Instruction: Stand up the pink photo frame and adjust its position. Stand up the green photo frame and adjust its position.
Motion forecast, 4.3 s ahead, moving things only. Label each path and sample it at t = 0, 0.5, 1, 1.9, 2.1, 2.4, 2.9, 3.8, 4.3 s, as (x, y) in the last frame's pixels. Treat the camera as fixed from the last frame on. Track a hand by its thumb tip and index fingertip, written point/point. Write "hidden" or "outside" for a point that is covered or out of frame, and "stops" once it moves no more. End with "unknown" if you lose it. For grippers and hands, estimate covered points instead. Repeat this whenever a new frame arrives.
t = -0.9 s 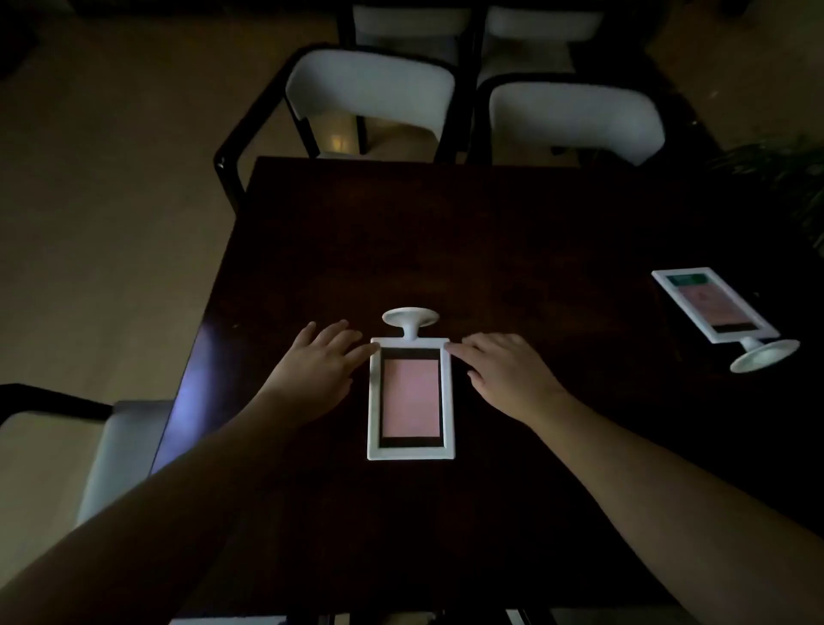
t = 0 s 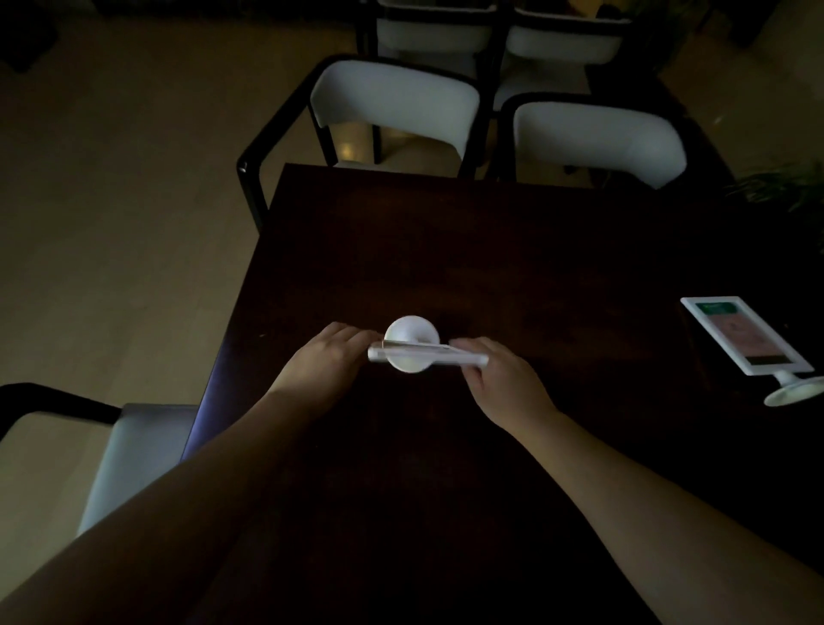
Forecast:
white pedestal photo frame with pink card: (422, 353) (419, 325) (420, 326) (422, 274) (421, 281) stops
left hand: (362, 356)/(373, 340) (377, 360)/(364, 339) (422, 431)/(403, 369) (429, 380)/(410, 325) (426, 395)/(402, 338) (422, 429)/(392, 364) outside/(533, 508) outside/(809, 381) (766, 363)/(735, 351)
right hand: (463, 359)/(455, 347) (459, 353)/(466, 338) (416, 408)/(424, 370) (422, 361)/(430, 326) (425, 364)/(433, 328) (471, 405)/(478, 359) outside/(811, 570) outside outside/(819, 368)

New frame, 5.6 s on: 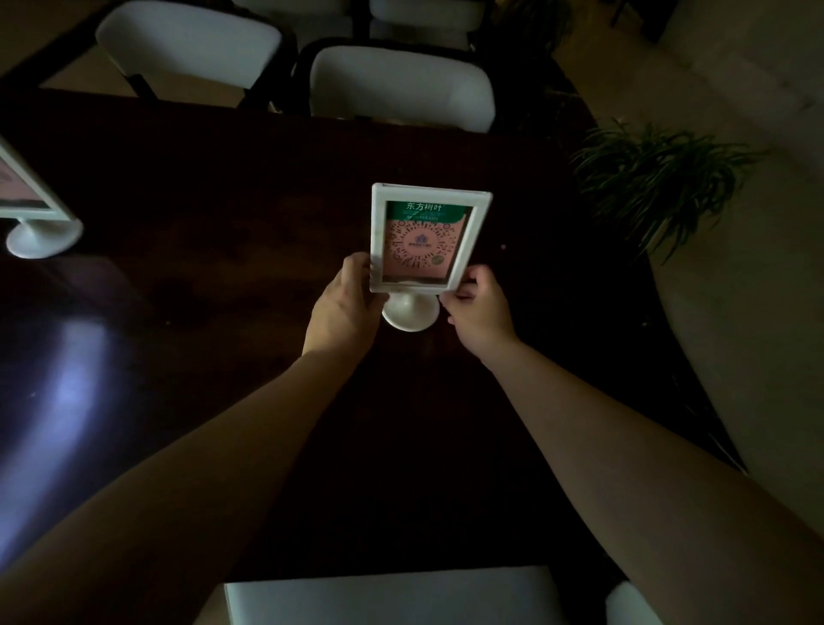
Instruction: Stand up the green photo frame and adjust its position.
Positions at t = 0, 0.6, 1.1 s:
left hand: (388, 296)/(363, 259) (420, 391)/(386, 313) (425, 371)/(404, 311)
right hand: (438, 291)/(454, 277) (414, 371)/(435, 327) (410, 349)/(425, 316)

